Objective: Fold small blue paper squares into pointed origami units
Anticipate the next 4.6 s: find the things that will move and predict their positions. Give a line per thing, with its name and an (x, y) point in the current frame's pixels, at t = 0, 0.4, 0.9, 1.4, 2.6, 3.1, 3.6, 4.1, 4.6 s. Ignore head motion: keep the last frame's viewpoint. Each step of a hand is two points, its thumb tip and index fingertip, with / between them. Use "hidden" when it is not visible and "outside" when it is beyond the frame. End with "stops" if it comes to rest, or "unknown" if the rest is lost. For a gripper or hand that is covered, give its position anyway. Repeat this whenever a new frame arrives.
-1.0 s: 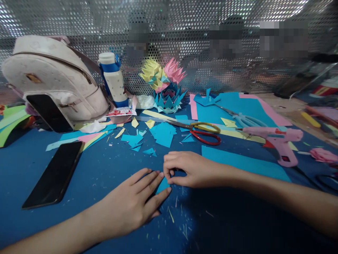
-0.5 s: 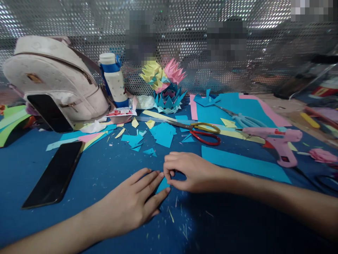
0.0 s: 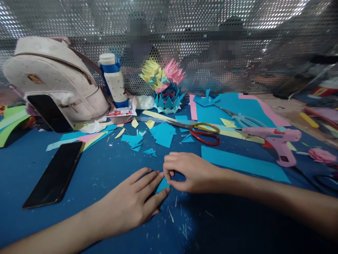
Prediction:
left hand: (161, 207)/(169, 188) (158, 210)/(169, 191) (157, 211)/(170, 191) (157, 208)/(168, 190) (157, 206)/(166, 189) (158, 207)/(167, 190) (156, 200)/(163, 188) (156, 208)/(163, 192) (156, 209)/(162, 193)
right hand: (171, 180)/(171, 181) (171, 179)/(169, 182) (181, 190)/(175, 188) (169, 188)/(175, 185) (166, 185)/(167, 182) (171, 186)/(169, 183) (165, 175)/(168, 174) (168, 177)/(170, 176) (170, 171)/(164, 170)

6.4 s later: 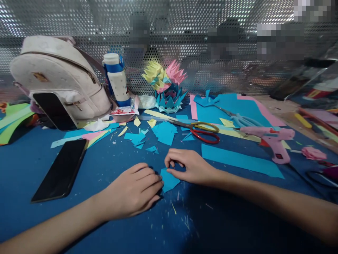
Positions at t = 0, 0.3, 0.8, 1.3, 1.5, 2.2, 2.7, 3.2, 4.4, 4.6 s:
small folded blue paper: (169, 181) (169, 178) (170, 179) (169, 184) (164, 185) (165, 181) (165, 181) (165, 181) (166, 186) (167, 186)
left hand: (161, 196)/(166, 183) (161, 192)/(167, 182) (163, 195)/(169, 182) (157, 190)/(158, 188) (154, 187)/(154, 187) (158, 189)/(171, 186) (157, 188)/(172, 185) (158, 188)/(173, 184) (157, 189)/(171, 180) (158, 189)/(171, 180)
right hand: (169, 169)/(168, 168) (169, 168)/(163, 166) (170, 173)/(164, 168) (169, 172)/(167, 172) (169, 174)/(168, 174) (170, 178)/(170, 177) (168, 177)/(169, 177) (167, 176)/(169, 177) (168, 171)/(168, 173) (168, 169)/(167, 171)

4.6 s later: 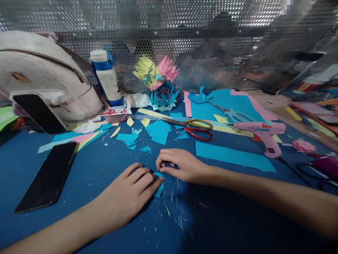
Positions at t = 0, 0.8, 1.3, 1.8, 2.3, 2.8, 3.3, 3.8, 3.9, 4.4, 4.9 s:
small folded blue paper: (160, 186) (159, 184) (162, 184) (162, 184) (167, 185) (167, 185) (168, 183) (170, 185) stops
left hand: (150, 191)/(164, 180) (148, 196)/(161, 188) (149, 200)/(161, 191) (150, 201)/(162, 192) (152, 206)/(163, 198) (151, 204)/(165, 195) (148, 199)/(165, 186) (148, 200)/(168, 190) (149, 198)/(166, 188) stops
right hand: (161, 169)/(160, 171) (162, 184)/(165, 178) (168, 175)/(167, 174) (165, 169)/(165, 170) (164, 170)/(166, 171) (166, 176)/(170, 178) (177, 177)/(182, 180) (167, 177)/(168, 174) (168, 177)/(170, 176) (169, 176)/(168, 174) (171, 171)/(170, 175)

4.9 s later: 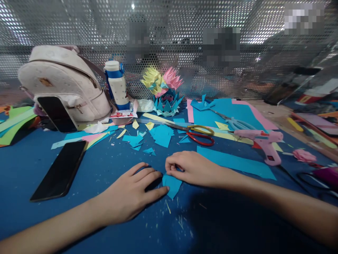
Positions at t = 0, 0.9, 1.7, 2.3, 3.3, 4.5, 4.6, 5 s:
small folded blue paper: (172, 185) (172, 188) (161, 189) (163, 176) (162, 185) stops
left hand: (153, 196)/(169, 188) (159, 184)/(167, 186) (157, 174)/(161, 176) (158, 166)/(159, 161) (161, 173)/(168, 173) (156, 171)/(160, 173) stops
right hand: (173, 172)/(172, 175) (172, 173)/(173, 175) (175, 178)/(173, 180) (163, 173)/(167, 174) (163, 180)/(169, 182) (164, 181)/(166, 180) stops

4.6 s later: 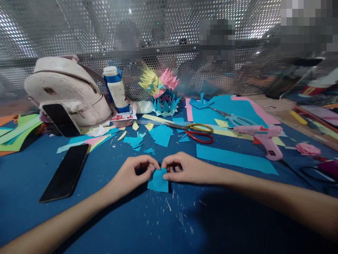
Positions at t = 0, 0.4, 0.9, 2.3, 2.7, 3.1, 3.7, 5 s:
small folded blue paper: (158, 181) (159, 182) (158, 179) (152, 170) (152, 169) (153, 167) (155, 164) (154, 162)
left hand: (155, 168)/(159, 171) (156, 168)/(157, 172) (157, 166)/(153, 166) (151, 160)/(151, 156) (150, 155)/(150, 155) (149, 157)/(150, 158) (152, 168)/(156, 155) (150, 160)/(149, 147)
right hand: (163, 179)/(165, 178) (164, 179)/(166, 178) (164, 179)/(168, 179) (160, 170)/(162, 170) (161, 167)/(164, 163) (161, 160)/(163, 159) (163, 155)/(164, 154) (162, 162)/(162, 163)

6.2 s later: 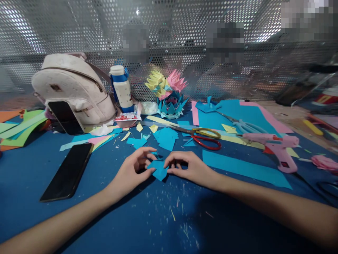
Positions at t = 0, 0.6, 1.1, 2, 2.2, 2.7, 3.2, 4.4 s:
small folded blue paper: (159, 170) (163, 178) (162, 181) (169, 184) stops
left hand: (155, 169)/(157, 152) (161, 179)/(167, 164) (164, 170)/(165, 168) (161, 178)/(162, 176) (161, 180)/(161, 175) (162, 175)/(159, 179) (163, 173)/(158, 177) (161, 175)/(160, 177)
right hand: (166, 172)/(164, 169) (167, 171)/(169, 166) (167, 175)/(169, 168) (170, 173)/(166, 170) (170, 174)/(165, 171) (169, 179)/(167, 179) (168, 180)/(171, 182) (169, 175)/(167, 175)

